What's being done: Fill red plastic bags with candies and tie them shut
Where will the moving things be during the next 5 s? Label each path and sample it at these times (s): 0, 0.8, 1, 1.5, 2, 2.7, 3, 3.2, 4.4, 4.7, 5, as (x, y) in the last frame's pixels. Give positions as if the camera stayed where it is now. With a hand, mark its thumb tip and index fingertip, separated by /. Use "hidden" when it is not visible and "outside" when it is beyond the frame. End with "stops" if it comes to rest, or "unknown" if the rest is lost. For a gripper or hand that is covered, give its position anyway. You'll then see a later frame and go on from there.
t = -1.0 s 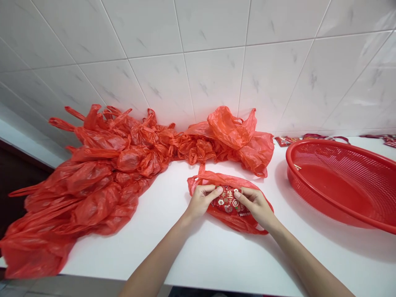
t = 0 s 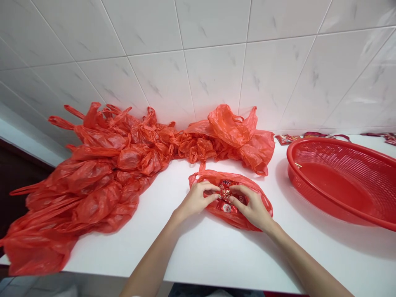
red plastic bag: (232, 204) (232, 204) (232, 204) (232, 204) (232, 204) (232, 204) (232, 204) (232, 202) (241, 235) (224, 228) (233, 209)
left hand: (218, 195)/(223, 192) (230, 191)/(230, 192) (230, 190)/(231, 190) (232, 199)/(233, 193) (231, 194)/(232, 191) (222, 183)/(222, 181) (222, 194)/(227, 192) (225, 203)/(232, 203) (214, 139)/(216, 117) (253, 156)/(246, 125) (247, 143)/(244, 121)
right hand: (229, 196)/(226, 190) (232, 194)/(237, 200) (234, 192)/(238, 197) (235, 193)/(239, 197) (233, 196)/(237, 199) (233, 194)/(230, 193) (240, 195)/(231, 195) (246, 189)/(239, 188) (261, 129)/(257, 131) (237, 136)/(237, 131) (242, 168)/(233, 138)

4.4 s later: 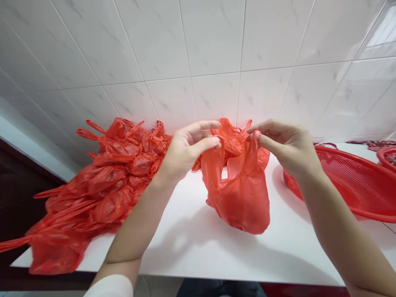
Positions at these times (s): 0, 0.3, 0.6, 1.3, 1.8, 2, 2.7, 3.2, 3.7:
red plastic bag: (240, 191) (230, 190) (235, 184) (236, 182) (236, 190) (237, 191) (241, 198) (235, 200) (232, 198)
left hand: (221, 141)/(221, 127) (247, 152)/(242, 132) (243, 144)/(240, 129) (231, 152)/(234, 141) (249, 149)/(251, 143) (237, 156)/(235, 153) (235, 188)/(241, 189) (232, 171)/(235, 175) (228, 172)/(225, 178)
right hand: (251, 133)/(249, 135) (236, 138)/(236, 135) (240, 161)/(233, 142) (241, 161)/(241, 160) (235, 162)/(244, 175) (240, 158)/(250, 174) (239, 161)/(229, 170) (239, 177)/(229, 166) (240, 189)/(231, 183)

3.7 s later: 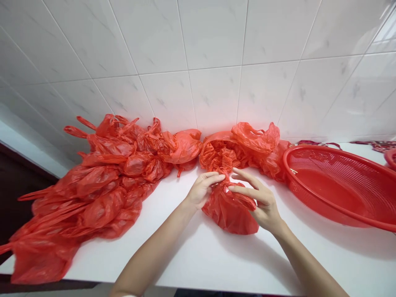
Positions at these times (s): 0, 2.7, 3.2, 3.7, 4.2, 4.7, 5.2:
red plastic bag: (230, 208) hidden hidden (82, 158) stops
red plastic bag: (256, 139) (256, 139) (256, 139) (256, 139) (258, 138) (226, 193) (222, 194)
right hand: (240, 196)/(229, 190) (259, 220)/(256, 227) (258, 221)/(255, 229) (257, 220)/(254, 228) (259, 218)/(255, 226) (277, 209)/(286, 195) (249, 232)/(244, 209)

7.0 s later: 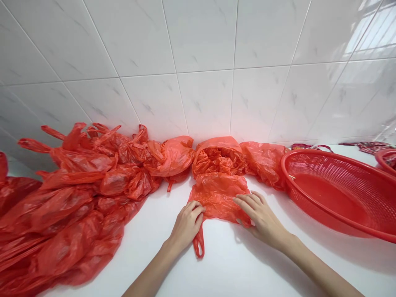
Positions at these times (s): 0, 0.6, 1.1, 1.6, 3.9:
red plastic bag: (219, 198) (215, 190) (227, 203) (229, 208) (240, 216)
left hand: (200, 212)/(208, 213) (197, 214)/(211, 216) (211, 230)/(220, 241) (192, 212)/(205, 210) (210, 219)/(217, 215)
right hand: (241, 213)/(233, 203) (237, 209)/(237, 194) (247, 204)/(244, 187) (251, 214)/(242, 203) (314, 197)/(326, 202)

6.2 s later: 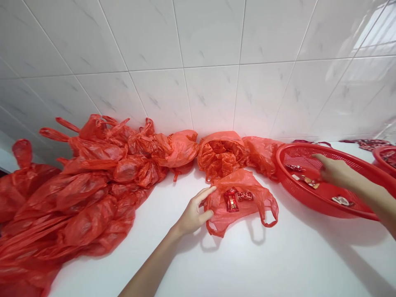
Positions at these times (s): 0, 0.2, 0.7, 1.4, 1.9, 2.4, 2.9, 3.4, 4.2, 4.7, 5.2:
red plastic bag: (238, 201) (239, 201) (230, 196) (246, 186) (227, 201) (225, 199) (222, 197) (229, 184) (247, 193) (239, 185) (237, 185)
left hand: (209, 213)/(217, 186) (210, 213)/(217, 186) (203, 207)/(212, 182) (198, 208)/(195, 217) (205, 160)/(200, 163) (225, 156)/(219, 161) (225, 155)/(225, 161) (208, 152)/(201, 139) (231, 190)/(226, 196) (227, 177)/(225, 157) (224, 156)/(216, 166)
right hand: (309, 168)/(300, 160) (266, 170)/(258, 168) (248, 208)/(238, 190) (281, 163)/(273, 164) (267, 150)/(271, 159) (244, 170)/(243, 163) (228, 180)/(223, 161) (257, 157)/(249, 164) (267, 161)/(261, 162) (267, 161)/(257, 166) (268, 161)/(258, 170)

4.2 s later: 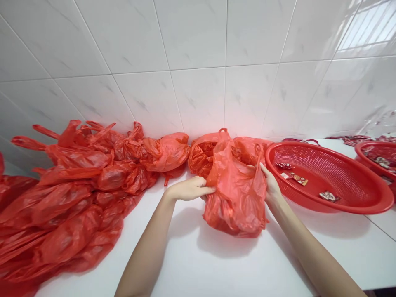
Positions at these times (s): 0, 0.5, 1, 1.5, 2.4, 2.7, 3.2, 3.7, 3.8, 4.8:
red plastic bag: (236, 195) (229, 188) (224, 188) (223, 192) (211, 193) (218, 202) (220, 202) (214, 190) (216, 190) (206, 178)
left hand: (219, 193)/(216, 200) (216, 180)/(214, 160) (210, 160)/(203, 170) (191, 149)/(191, 143) (197, 164)/(200, 169) (206, 165)/(211, 169) (213, 164)/(214, 185) (212, 160)/(213, 168) (211, 162)/(213, 161) (188, 155)/(183, 148)
right hand: (256, 162)/(250, 163) (255, 162)/(246, 167) (254, 163)/(245, 172) (251, 151)/(252, 168) (225, 157)/(228, 168) (212, 174)/(226, 184) (225, 179)/(216, 176) (223, 168)/(221, 170) (227, 164)/(228, 168) (244, 152)/(247, 155)

